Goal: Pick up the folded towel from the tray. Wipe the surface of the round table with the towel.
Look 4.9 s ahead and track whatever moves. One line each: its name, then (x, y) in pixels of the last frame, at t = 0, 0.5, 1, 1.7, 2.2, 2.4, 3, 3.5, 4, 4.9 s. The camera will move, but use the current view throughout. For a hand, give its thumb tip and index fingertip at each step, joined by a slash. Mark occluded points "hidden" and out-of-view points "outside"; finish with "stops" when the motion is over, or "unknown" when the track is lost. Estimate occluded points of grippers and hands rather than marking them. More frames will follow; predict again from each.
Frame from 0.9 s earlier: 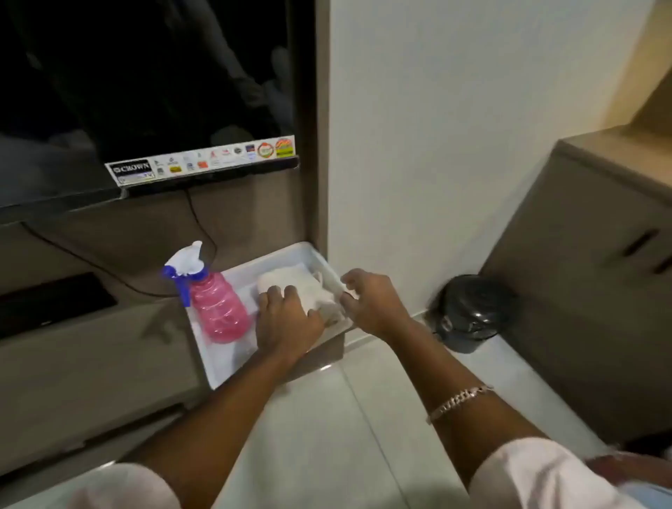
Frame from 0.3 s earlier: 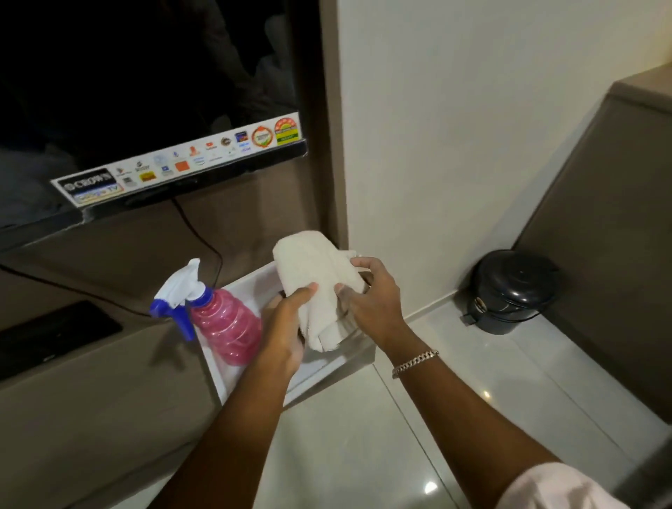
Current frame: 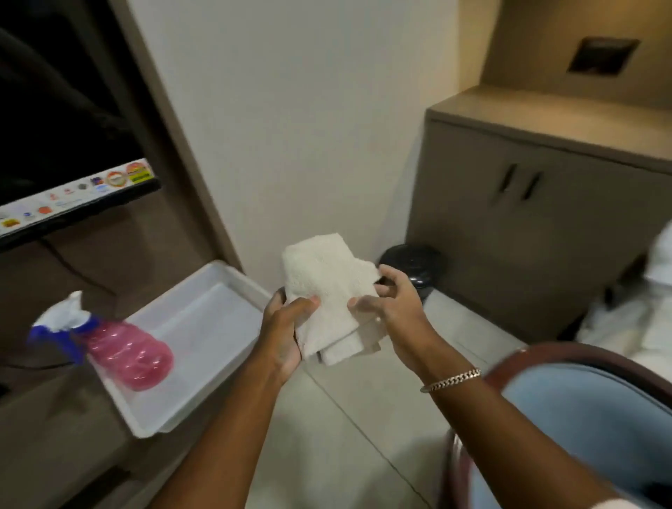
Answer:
white folded towel: (331, 297) outside outside outside outside outside hidden outside outside outside
left hand: (319, 302)/(313, 283) outside outside outside outside outside outside outside outside outside
right hand: (350, 306)/(376, 269) outside unknown

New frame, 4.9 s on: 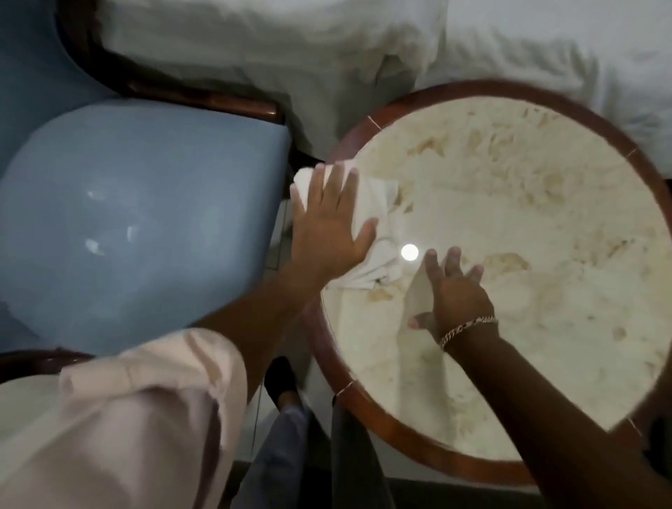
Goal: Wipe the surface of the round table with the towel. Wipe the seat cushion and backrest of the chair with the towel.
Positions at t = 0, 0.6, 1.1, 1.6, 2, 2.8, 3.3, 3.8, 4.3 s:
white folded towel: (349, 222) (317, 360) (127, 303) (95, 181) (90, 175) outside outside outside outside
left hand: (371, 220)/(349, 176) (170, 326)/(140, 269) outside outside outside outside outside outside outside
right hand: (408, 320)/(432, 248) (279, 380)/(302, 321) (99, 335)/(100, 282) (58, 211)/(57, 162) (52, 195)/(51, 154) outside outside outside outside

